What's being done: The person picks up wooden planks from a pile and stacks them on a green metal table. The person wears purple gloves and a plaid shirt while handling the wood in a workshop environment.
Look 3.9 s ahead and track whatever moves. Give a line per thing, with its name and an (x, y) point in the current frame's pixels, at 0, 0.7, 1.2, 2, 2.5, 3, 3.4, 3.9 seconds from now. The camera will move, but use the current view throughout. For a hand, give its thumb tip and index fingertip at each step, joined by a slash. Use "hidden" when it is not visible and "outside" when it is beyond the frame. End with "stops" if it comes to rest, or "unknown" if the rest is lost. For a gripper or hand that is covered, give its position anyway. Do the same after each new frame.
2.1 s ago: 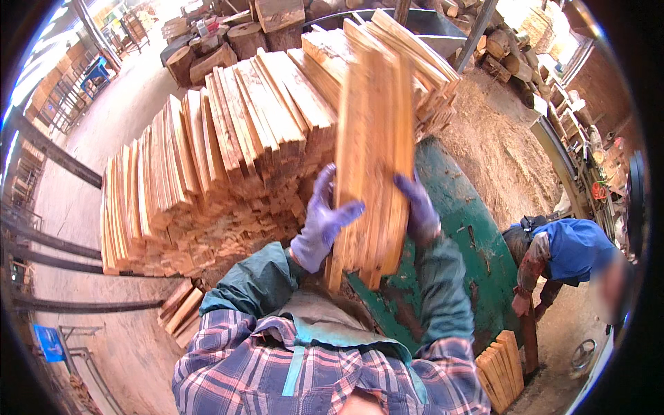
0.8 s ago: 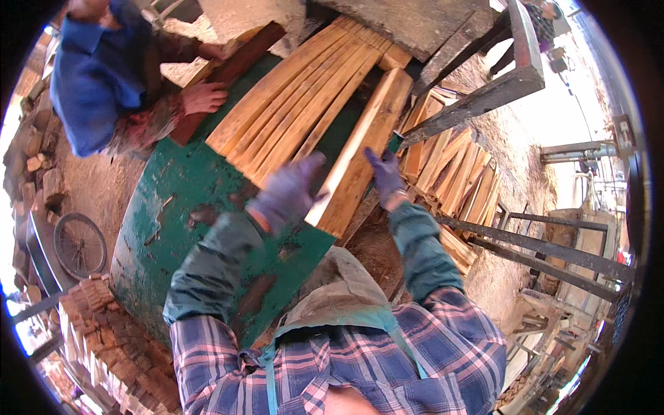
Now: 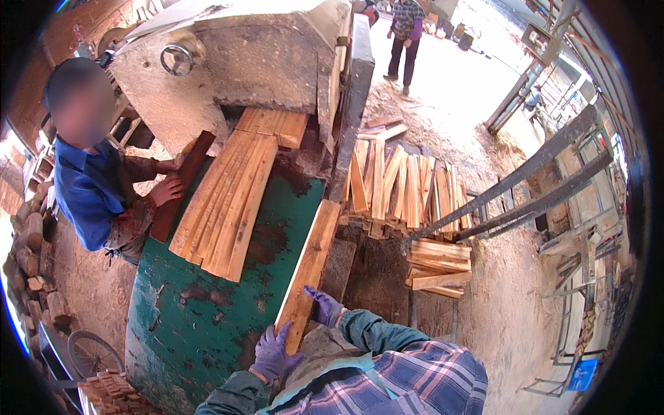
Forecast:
bundle of wooden planks: (226, 202) (238, 218) (265, 248) (277, 342) (163, 350) outside hidden hidden
left hand: (303, 354)/(290, 320) (187, 224)/(181, 229) (250, 284)/(243, 285) (304, 376)/(272, 374) (236, 398)/(192, 403) outside unknown
right hand: (307, 286)/(300, 288) (373, 174)/(360, 178) (294, 215)/(296, 211) (276, 296)/(267, 302) (218, 337)/(201, 334) (207, 370)/(208, 378) outside outside

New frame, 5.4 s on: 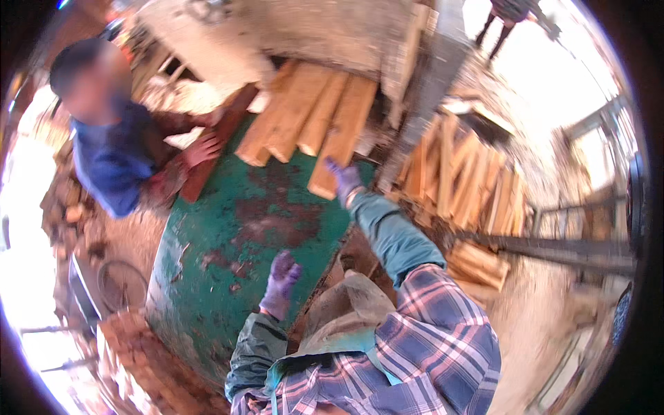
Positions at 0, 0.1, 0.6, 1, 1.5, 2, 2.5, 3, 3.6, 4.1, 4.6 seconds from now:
thick wooden plank: (342, 135) (336, 180) (345, 261) (452, 160) (448, 162) hidden hidden hidden hidden hidden hidden
bundle of wooden planks: (290, 111) (290, 111) (290, 111) (290, 111) (290, 111) (290, 111) (290, 111) (290, 111) (294, 115) (281, 208) (276, 228)
left hand: (295, 266)/(285, 250) (296, 262)/(293, 250) (292, 322)/(284, 299) (372, 247)/(369, 229) (360, 264)/(359, 254) (321, 271)/(319, 258) (260, 113)/(256, 110) (241, 140)/(248, 140) (258, 149)/(260, 150) (281, 265)/(277, 261) (322, 284)/(307, 268)
right hand: (324, 164)/(332, 162) (312, 227)/(307, 224) (338, 265)/(328, 264) (468, 158)/(446, 157) (404, 196)/(398, 199) (359, 207)/(357, 206) (338, 159)/(329, 164) (336, 151)/(326, 159) (306, 137)/(308, 148) (304, 215)/(321, 216) (309, 218)/(331, 216)

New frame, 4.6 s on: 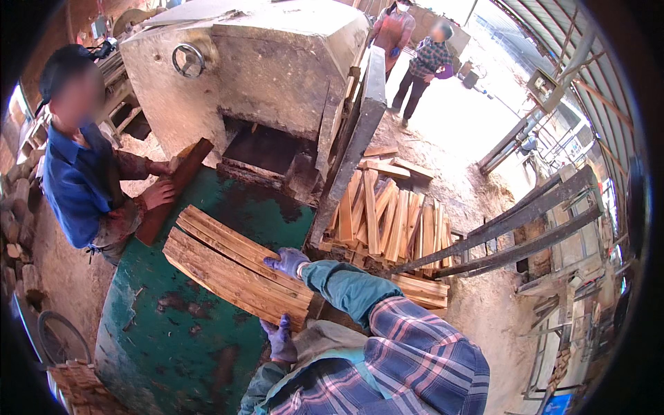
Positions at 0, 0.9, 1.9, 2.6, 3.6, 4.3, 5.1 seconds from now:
bundle of wooden planks: (239, 267) (243, 265) (237, 271) (224, 270) (238, 286) (254, 350) outside
left hand: (284, 318)/(266, 309) (291, 309)/(261, 320) (267, 330)/(261, 321) (238, 339)/(236, 333) (230, 320)/(228, 315) (325, 364)/(290, 395) outside
right hand: (264, 261)/(281, 260) (272, 248)/(288, 236) (339, 301)/(336, 288) (289, 332)/(290, 331) (252, 261)/(250, 257) (236, 315)/(231, 336) outside

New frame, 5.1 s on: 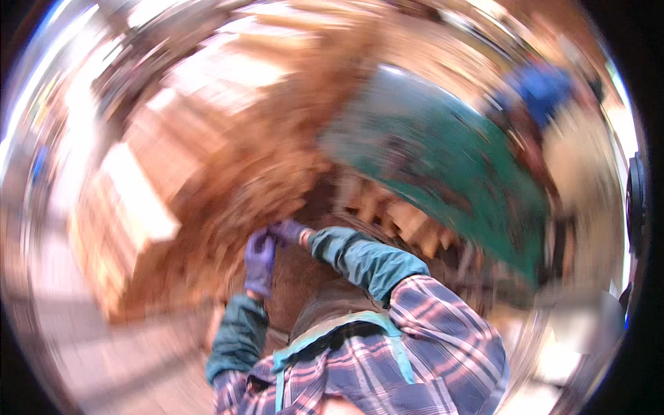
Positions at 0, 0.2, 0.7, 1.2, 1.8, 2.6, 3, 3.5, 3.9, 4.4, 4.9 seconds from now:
left hand: (269, 239)/(265, 230) (335, 242)/(339, 233) (433, 238)/(443, 217) (413, 234)/(433, 202) (438, 243)/(448, 224) outside outside outside outside outside outside
right hand: (263, 229)/(265, 233) (359, 238)/(357, 239) (397, 343)/(391, 336) (424, 369)/(422, 363) (403, 357)/(401, 348) outside outside outside outside outside outside

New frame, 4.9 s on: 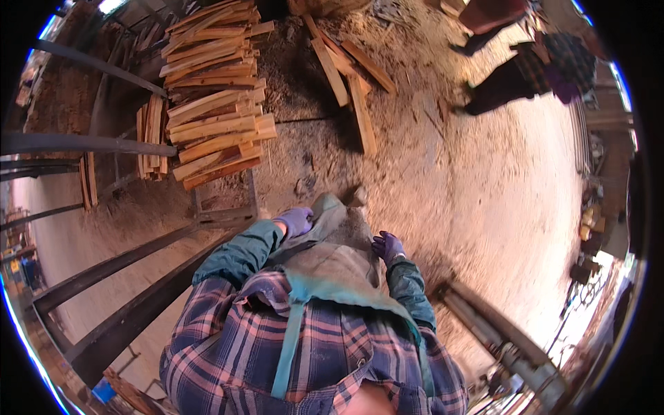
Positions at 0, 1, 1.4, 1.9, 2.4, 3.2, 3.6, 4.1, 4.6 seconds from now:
pale thick wooden plank: (330, 72) (330, 72) (322, 75) (312, 72) (312, 72) (312, 72) (312, 72) (312, 72) hidden
wooden slab with bark: (368, 65) (368, 65) (364, 63) (376, 51) hidden hidden hidden hidden hidden
narrow bark-edged plank: hidden (316, 18) (316, 18) (320, 28) (329, 27) (226, 27) hidden hidden hidden
reddish plank with bark: hidden (335, 43) (335, 43) (333, 44) (377, 51) (377, 51) (377, 51) hidden hidden
left hand: (313, 223)/(312, 214) (336, 76)/(320, 73) (332, 79)/(311, 78) (326, 52)/(310, 51) (346, 63)/(337, 70) (285, 133)/(287, 135) (193, 272)/(190, 274) (195, 248)/(186, 254) (208, 301)/(205, 294)
right hand: (385, 229)/(378, 229) (358, 75)/(361, 78) (366, 78)/(372, 64) (348, 63)/(351, 55) (343, 67)/(344, 75) (272, 57)/(276, 62) (302, 109)/(307, 112) (253, 228)/(250, 219) (236, 270)/(232, 266)

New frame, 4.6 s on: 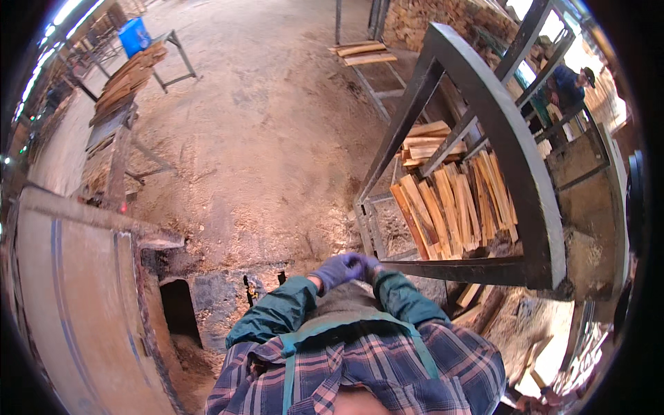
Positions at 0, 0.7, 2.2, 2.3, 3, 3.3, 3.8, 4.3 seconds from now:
thick wooden plank: hidden hidden (545, 92) (545, 92) (547, 100) (547, 100) (528, 66) (565, 138)
left hand: (364, 268)/(364, 260) (254, 157)/(252, 162) (427, 56)/(428, 59) (426, 55)/(425, 58) (506, 67)/(510, 67) (504, 67)/(507, 68) (520, 77)/(519, 86) (544, 103)/(548, 108)
right hand: (350, 265)/(350, 257) (363, 194)/(362, 205) (447, 105)/(443, 106) (450, 104)/(446, 105) (543, 114)/(537, 124) (534, 113)/(532, 119) (497, 63)/(495, 66) (531, 141)/(534, 145)

